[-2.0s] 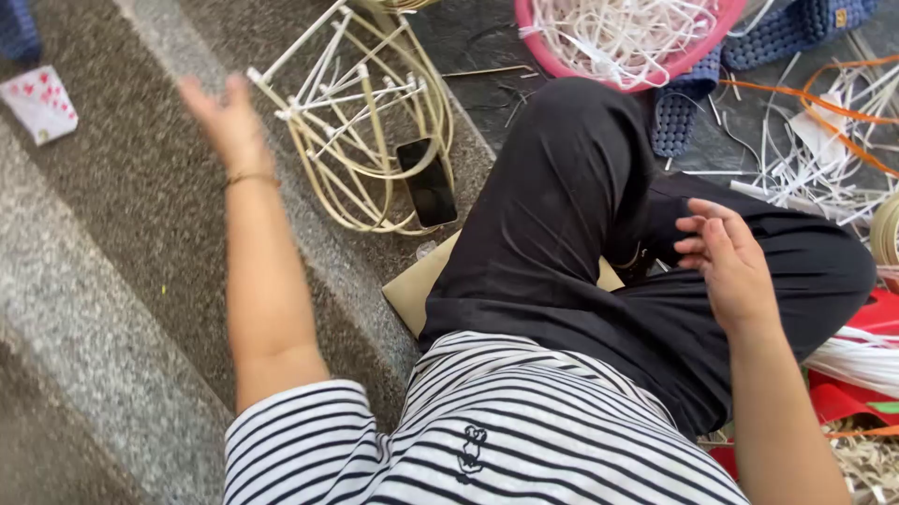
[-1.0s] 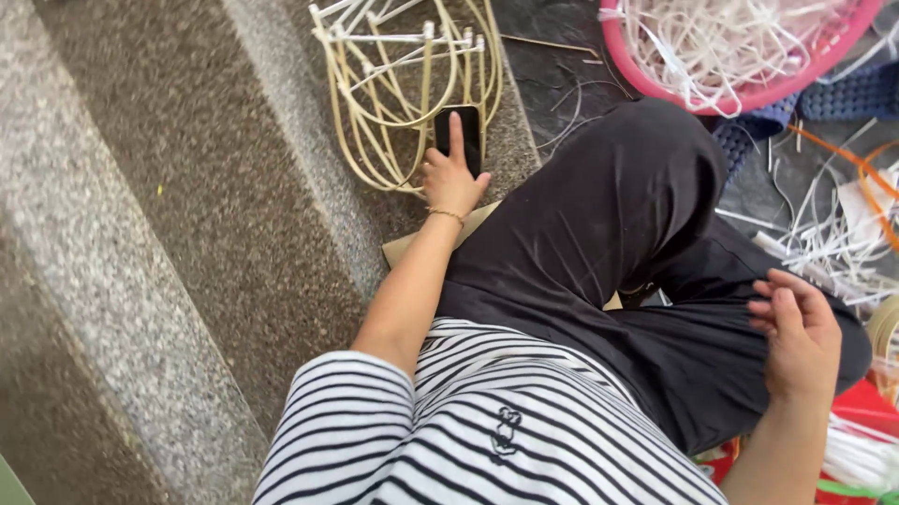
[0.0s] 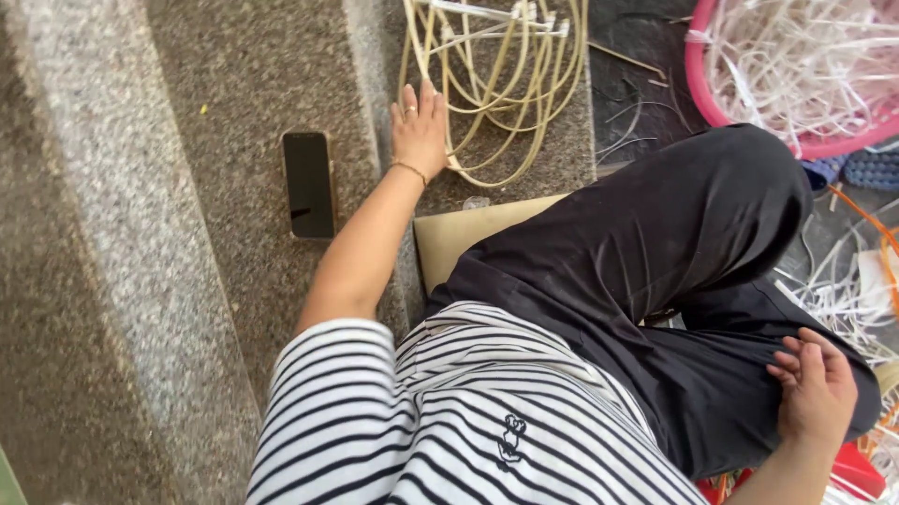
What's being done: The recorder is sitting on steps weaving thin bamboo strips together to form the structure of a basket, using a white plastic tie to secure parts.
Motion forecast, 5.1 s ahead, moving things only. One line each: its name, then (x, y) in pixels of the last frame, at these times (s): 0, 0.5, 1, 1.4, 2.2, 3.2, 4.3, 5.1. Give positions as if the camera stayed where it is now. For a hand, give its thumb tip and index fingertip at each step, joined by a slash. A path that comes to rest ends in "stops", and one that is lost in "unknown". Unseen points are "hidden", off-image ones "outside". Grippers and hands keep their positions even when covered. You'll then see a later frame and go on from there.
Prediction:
bunch of bamboo basket frames: (492, 77) (495, 68) (535, 79) (540, 107) (515, 131) (632, 78) (876, 198) (891, 211)
left hand: (437, 141)/(433, 96) (491, 153)/(491, 142) (513, 196)/(520, 149) (510, 201)/(497, 181) (484, 216)/(482, 218) (516, 120)/(511, 125) (723, 203)/(702, 201) (736, 209)/(719, 211)
right hand: (812, 348)/(803, 340) (818, 359)/(807, 353) (799, 358)/(787, 345) (895, 314)/(883, 310) (809, 255)/(827, 259) (810, 423)/(795, 413) (662, 490)/(665, 484) (736, 449)/(729, 448)

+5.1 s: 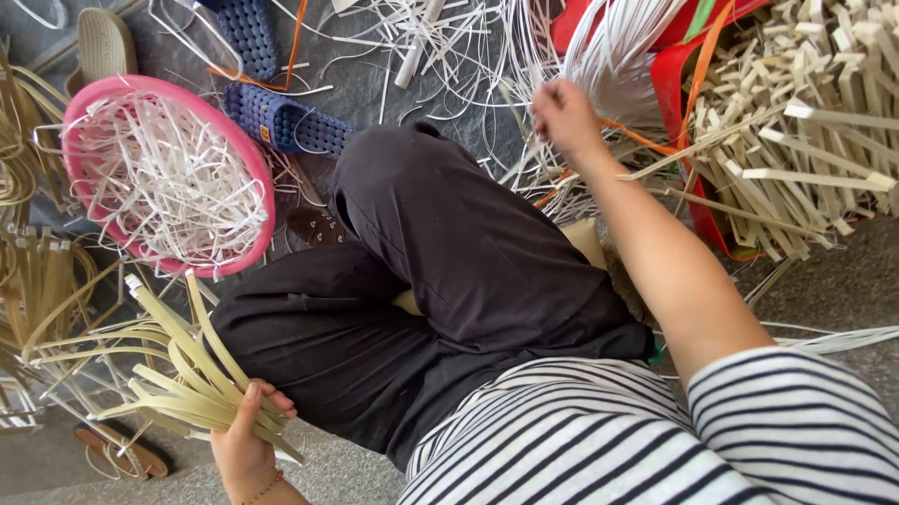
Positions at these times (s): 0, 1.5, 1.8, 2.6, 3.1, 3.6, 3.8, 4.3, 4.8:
bunch of bamboo basket frames: (169, 372) (313, 211) (291, 248) (342, 240) (366, 203) (410, 207) (410, 213) (415, 235) (406, 202)
short white plastic tie: (534, 109) (289, 435) (316, 463) outside (387, 496) outside (464, 504) outside (304, 462)
left hand: (254, 384)/(264, 384) outside/(285, 499) outside outside/(316, 480) outside outside (405, 484)/(398, 487) outside (340, 500)/(332, 452)
right hand: (535, 96)/(537, 99) (320, 393)/(315, 384) (394, 378)/(396, 381) outside (407, 397)/(384, 395) outside (445, 484)/outside (425, 488)/outside (406, 475)/(347, 474)

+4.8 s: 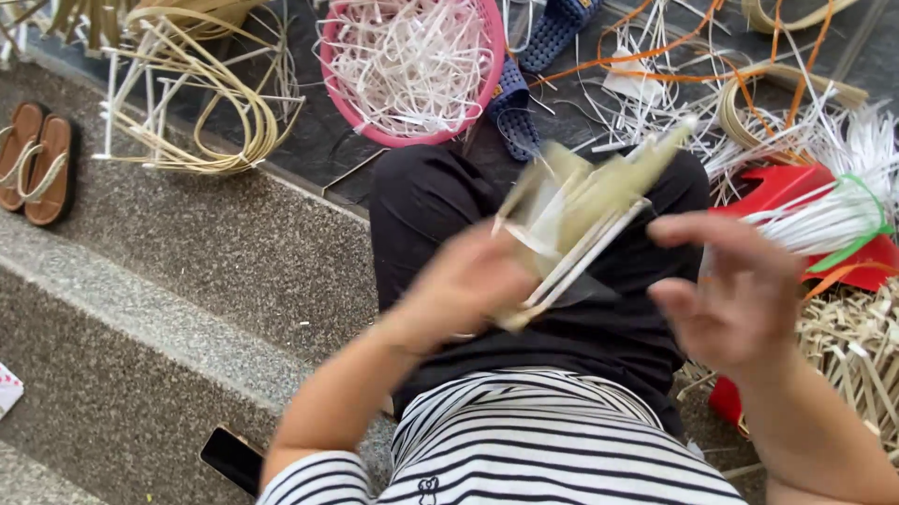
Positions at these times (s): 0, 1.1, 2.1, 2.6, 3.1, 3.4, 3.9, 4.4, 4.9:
bunch of bamboo basket frames: (590, 217) (212, 120) stops
bundle of curved bamboo strips: (787, 17) (782, 34) (690, 252) (462, 283) (454, 262) (462, 257) stops
long curved bamboo strip: hidden hidden hidden hidden hidden (497, 231) (359, 349) (444, 391) (473, 397)
left hand: (527, 279)/(545, 251) (405, 240)/(367, 195) (372, 11)/(373, 12) (313, 207)/(319, 199) (449, 264)/(443, 250) (445, 253)/(441, 247) (177, 319)/(220, 339) (477, 245)/(491, 203) (501, 207)/(476, 195)
right hand: (665, 279)/(719, 222) (715, 41)/(737, 30) (780, 264)/(770, 268) (426, 311)/(436, 284) (585, 281)/(585, 240) (630, 309)/(629, 272) (463, 337)/(436, 323) (613, 353)/(604, 326) outside

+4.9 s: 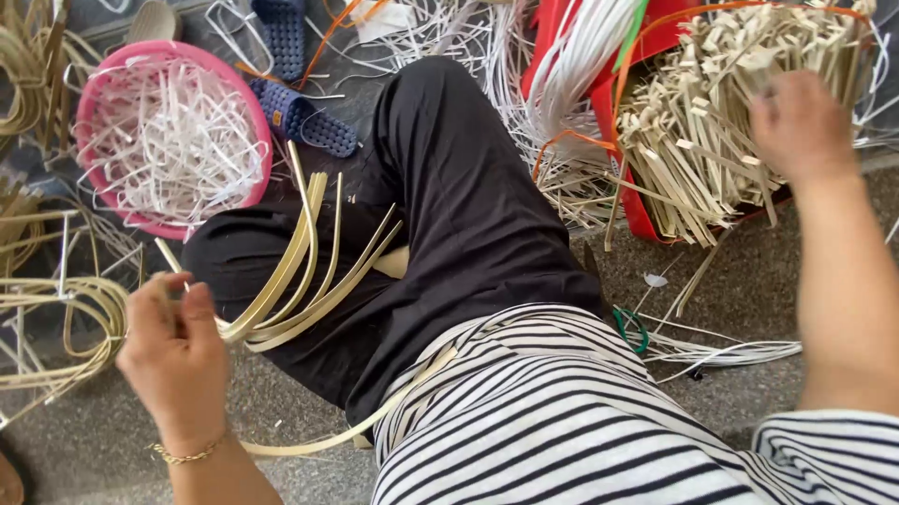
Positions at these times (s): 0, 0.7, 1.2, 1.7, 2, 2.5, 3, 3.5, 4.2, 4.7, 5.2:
long curved bamboo strip: (337, 438) (225, 488) outside (250, 496) outside (237, 504) (226, 491) (221, 455) (244, 412) (240, 438) (248, 458)
short bamboo strip with bent ends: (761, 77) (334, 234) (339, 267) (331, 343) (372, 292) (375, 333) (368, 341) (371, 327) (386, 318) (388, 325) (387, 338)
long white plastic tie: hidden hidden hidden hidden hidden hidden hidden hidden hidden (303, 284) (433, 215)
left hand: (208, 280)/(189, 284) (371, 358)/(335, 361) (319, 369)/(250, 335) (315, 361)/(295, 335) (97, 443)/(116, 403) (186, 389)/(164, 365) (322, 335)/(321, 315) (344, 321)/(333, 308) (351, 295)/(345, 286) (370, 298)/(364, 293) (363, 303)/(353, 294)
right hand: (762, 101)/(777, 104) (344, 177)/(340, 214) (316, 258)/(296, 259) (367, 345)/(335, 340) (373, 295)/(363, 302) (373, 343)/(377, 345) (381, 341)/(385, 344) (381, 342)/(382, 343) (574, 34)/(577, 31) (366, 256)/(360, 256) (613, 66)/(600, 69)

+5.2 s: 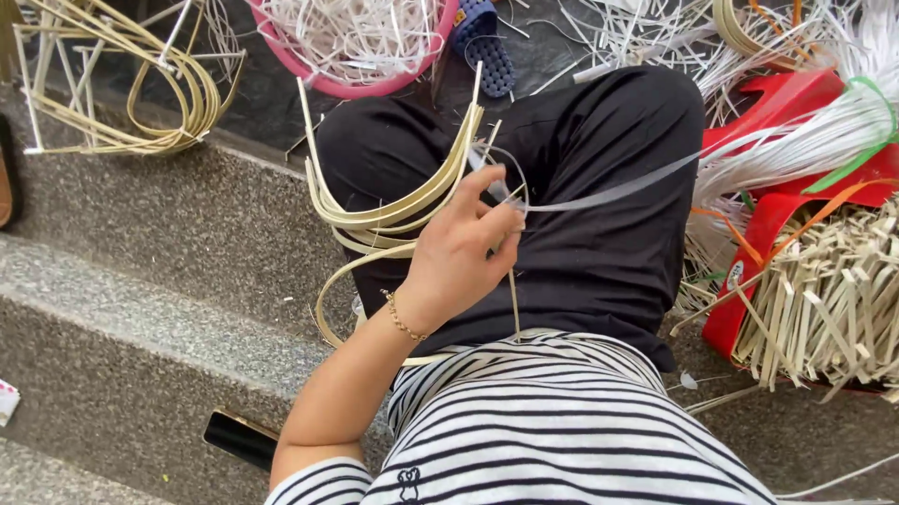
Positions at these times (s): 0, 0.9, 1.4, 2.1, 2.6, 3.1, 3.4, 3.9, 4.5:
long curved bamboo strip: (320, 302) (305, 312) (304, 316) (310, 317) (315, 313) (310, 315) (341, 363) (318, 322) (316, 338)
short bamboo strip with bent ends: (513, 288) (506, 300) (506, 303) (504, 300) (510, 300) (515, 307) (501, 292) (522, 306) (519, 308)
long white plastic tie: (590, 201) (641, 235) (634, 246) (535, 170) (558, 181) (552, 160) (536, 187) (506, 199) (509, 199)
left hand: (512, 241)/(513, 227) (516, 255)/(520, 238) (522, 260)/(529, 246) (508, 249)/(514, 236) (528, 249)/(522, 241) (532, 274)/(527, 258) (498, 248)/(506, 238) (523, 276)/(521, 266) (517, 281)/(515, 260)
right hand: (845, 190)/(829, 183) (552, 262)/(550, 254) (541, 268)/(537, 264) (538, 270)/(533, 273) (550, 253)/(572, 242) (508, 234)/(515, 236) (528, 234)/(520, 226) (525, 233)/(538, 236) (519, 231)/(534, 237)

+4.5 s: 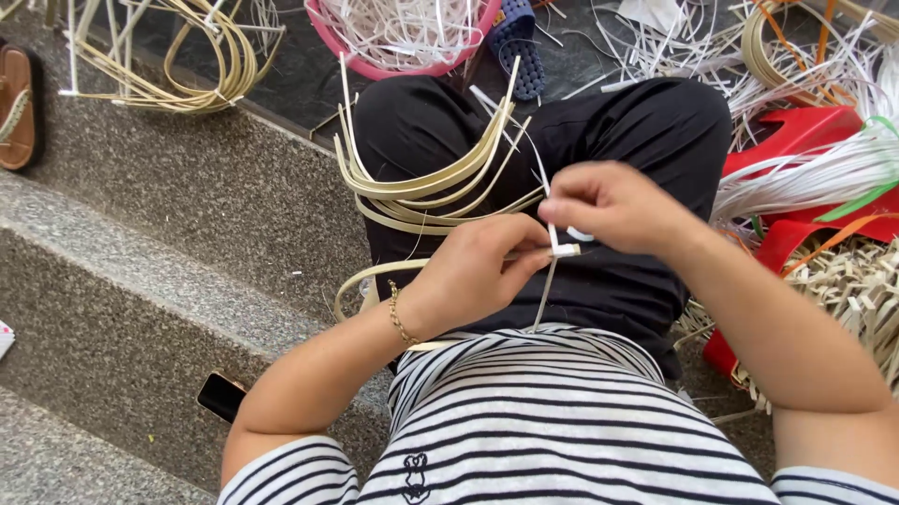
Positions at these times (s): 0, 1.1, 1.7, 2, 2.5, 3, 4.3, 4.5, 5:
long curved bamboo strip: (340, 297) (334, 288) (343, 286) (380, 332) (353, 287) (366, 343) (325, 291) (367, 316) (399, 335)
short bamboo strip with bent ends: (546, 288) (517, 272) (545, 291) (538, 267) (547, 300) (520, 256) (480, 118) (548, 230) (563, 306)
long white plastic tie: (544, 182) (616, 182) (571, 143) (599, 208) (593, 190) (617, 146) (617, 188) (597, 230) (549, 186)
left hand: (547, 260)/(547, 240) (516, 231)/(508, 225) (541, 265)/(537, 251) (529, 230)/(533, 218) (535, 263)/(554, 252) (489, 204)/(485, 205) (396, 135)/(383, 132) (459, 203)/(447, 188) (474, 269)/(468, 257)
right hand: (547, 218)/(559, 227) (828, 193)/(810, 195) (535, 198)/(538, 207) (538, 285)/(526, 268) (552, 217)/(526, 233) (587, 221)/(556, 199) (898, 269)/(876, 264) (680, 244)/(671, 240) (543, 201)/(527, 216)

